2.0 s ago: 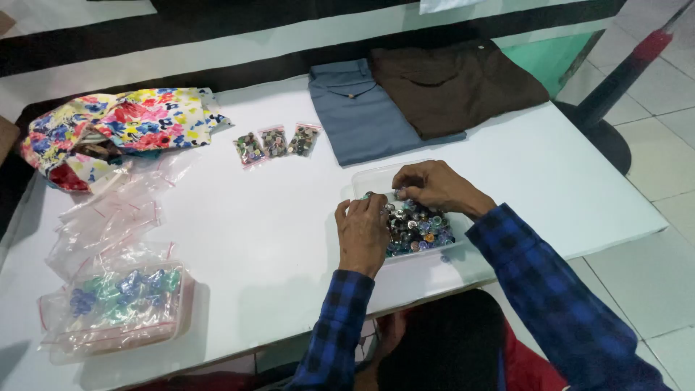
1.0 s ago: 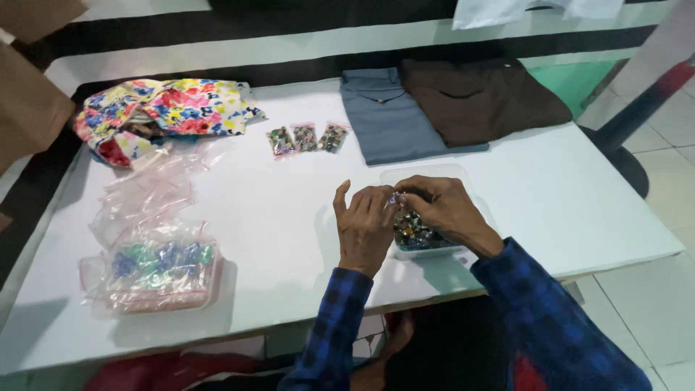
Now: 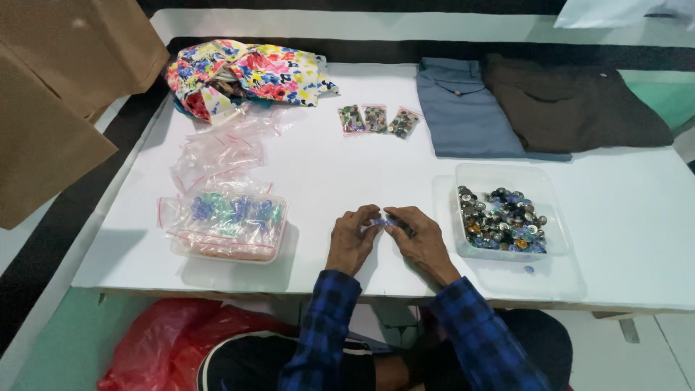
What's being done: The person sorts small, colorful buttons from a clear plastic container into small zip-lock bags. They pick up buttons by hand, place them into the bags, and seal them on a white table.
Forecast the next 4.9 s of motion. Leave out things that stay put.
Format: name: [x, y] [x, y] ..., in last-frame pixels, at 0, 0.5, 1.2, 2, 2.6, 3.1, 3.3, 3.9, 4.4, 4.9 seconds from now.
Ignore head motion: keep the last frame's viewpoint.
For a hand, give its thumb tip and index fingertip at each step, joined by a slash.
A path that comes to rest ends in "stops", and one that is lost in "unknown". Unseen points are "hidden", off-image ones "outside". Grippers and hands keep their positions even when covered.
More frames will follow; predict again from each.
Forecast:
left hand: [380, 230]/[378, 213] [381, 227]/[379, 209] [382, 230]/[379, 210] [473, 203]/[481, 194] [486, 196]/[486, 185] [477, 196]/[477, 192] [475, 196]/[478, 192] [476, 199]/[485, 185] [475, 196]/[483, 191] [474, 197]/[479, 190]
right hand: [387, 226]/[386, 208] [388, 225]/[384, 208] [388, 224]/[388, 206] [497, 205]/[498, 197] [496, 187]/[490, 188] [491, 199]/[487, 196] [498, 192]/[492, 187] [505, 185]/[498, 181] [504, 195]/[506, 191] [503, 191]/[500, 192]

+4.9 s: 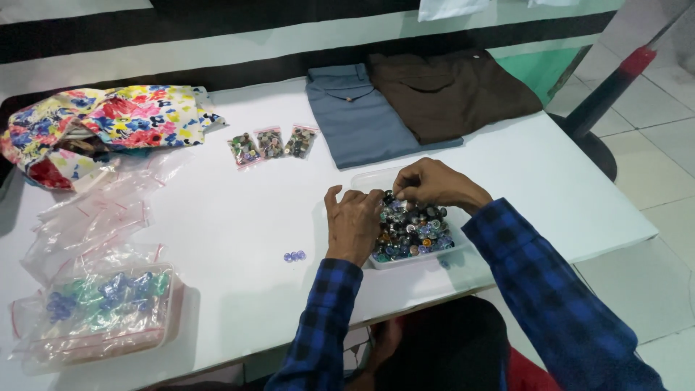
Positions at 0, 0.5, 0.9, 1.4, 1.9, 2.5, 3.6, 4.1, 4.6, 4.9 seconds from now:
small bunch of translucent purple buttons: hidden hidden hidden [388, 196] [296, 271] [290, 276] [298, 267] stops
left hand: [377, 207]/[381, 199] [373, 206]/[379, 198] [375, 208]/[377, 201] [384, 199]/[382, 195] [294, 274]/[287, 270] [288, 282]/[280, 266] [292, 274]/[288, 255] [286, 278]/[282, 252] [378, 224]/[384, 212] [378, 218]/[388, 206]
right hand: [400, 197]/[398, 198] [392, 209]/[388, 207] [396, 200]/[391, 198] [391, 198]/[384, 190] [311, 275]/[301, 269] [303, 279]/[292, 261] [300, 272]/[302, 251] [309, 283]/[305, 261] [398, 218]/[389, 203] [397, 195]/[390, 183]

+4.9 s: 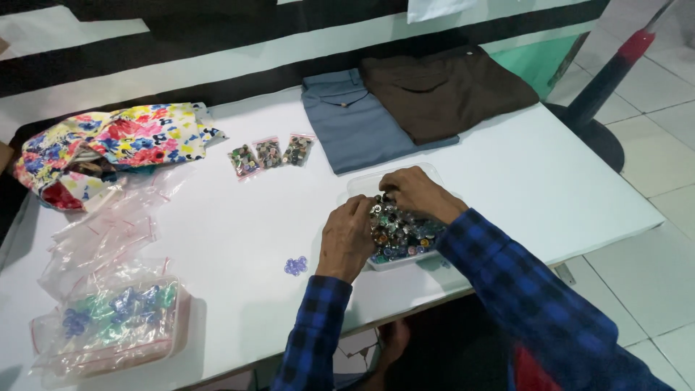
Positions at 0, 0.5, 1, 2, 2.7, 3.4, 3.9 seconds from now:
right hand: [388, 193]/[380, 182] [395, 198]/[389, 194] [394, 207]/[391, 201] [391, 196]/[390, 196] [387, 199]/[385, 199] [383, 203]/[382, 215] [414, 189]/[413, 188]

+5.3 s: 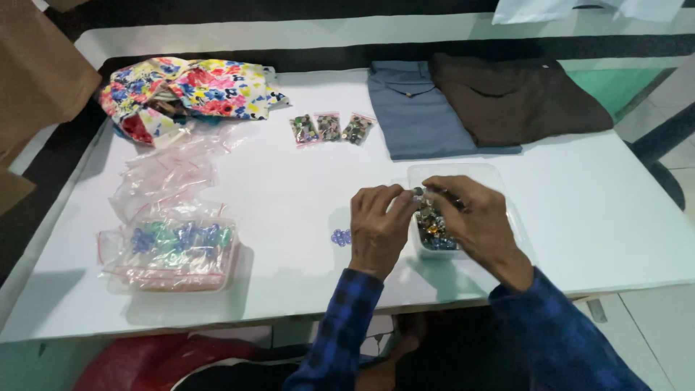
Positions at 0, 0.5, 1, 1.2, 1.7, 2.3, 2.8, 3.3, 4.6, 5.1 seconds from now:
small clear zip-lock bag: hidden hidden hidden hidden hidden hidden hidden hidden [251, 173] [326, 198]
pair of translucent purple buttons: [418, 194] [340, 250] [341, 247] [341, 245] [338, 248] hidden hidden hidden hidden hidden
left hand: [416, 201]/[412, 195] [334, 254]/[331, 249] [338, 254]/[330, 237] [340, 252]/[336, 243] [340, 263]/[327, 236] [275, 249]/[272, 234] [173, 217]/[183, 205] [183, 208]/[188, 188] [250, 182]/[219, 156] [312, 205]/[311, 202]
right hand: [426, 192]/[425, 182] [352, 249]/[353, 242] [348, 251]/[353, 227] [348, 249]/[349, 229] [349, 257]/[350, 221] [295, 221]/[296, 212] [137, 181]/[169, 216] [180, 180]/[197, 194] [254, 159]/[260, 149] [328, 192]/[330, 176]

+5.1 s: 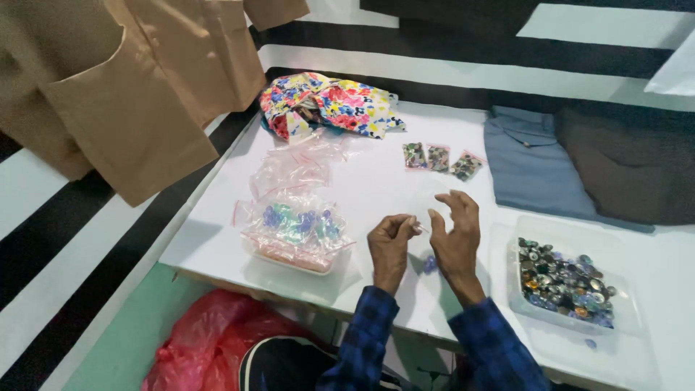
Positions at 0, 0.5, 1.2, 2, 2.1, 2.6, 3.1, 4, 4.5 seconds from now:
small clear zip-lock bag: [428, 215] [434, 225] [443, 218] [426, 225] [422, 227] [425, 238] [436, 239] [433, 255] [440, 264]
left hand: [414, 218]/[413, 216] [423, 227]/[423, 231] [433, 237]/[430, 232] [429, 233]/[425, 238] [429, 233]/[424, 240] [437, 240]/[437, 246] [453, 247]/[443, 246] [422, 251]/[416, 248] [434, 275]/[431, 269]
right hand: [432, 211]/[439, 197] [438, 236]/[449, 212] [441, 236]/[460, 214] [431, 239]/[434, 225] [426, 241]/[429, 223] [442, 253]/[440, 240] [452, 249]/[449, 246] [461, 270]/[442, 259] [456, 274]/[449, 273]

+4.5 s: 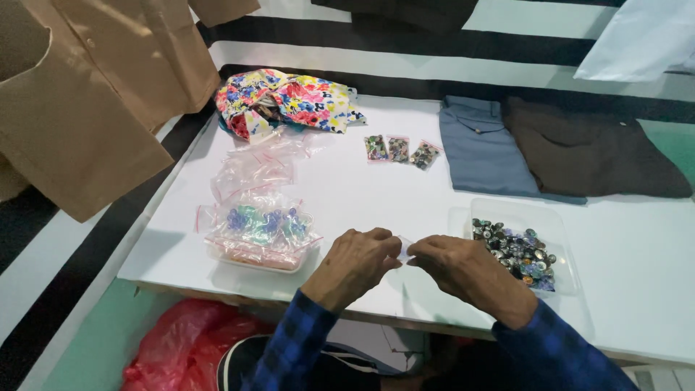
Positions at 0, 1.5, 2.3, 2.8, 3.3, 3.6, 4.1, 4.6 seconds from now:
small clear zip-lock bag: [403, 252] [384, 245] [383, 241] [383, 242] [388, 245] [383, 243] [377, 240] [383, 245]
left hand: [398, 263]/[396, 257] [375, 248]/[377, 236] [375, 245]/[376, 227] [374, 247]/[376, 232] [384, 249]/[386, 232] [374, 247]/[375, 231] [366, 243]/[368, 230] [375, 247]/[381, 225]
right hand: [418, 260]/[412, 260] [414, 249]/[414, 241] [413, 241]/[411, 234] [407, 257]/[405, 249] [392, 239]/[389, 228] [404, 234]/[401, 222] [412, 259]/[393, 245] [396, 236]/[388, 226]

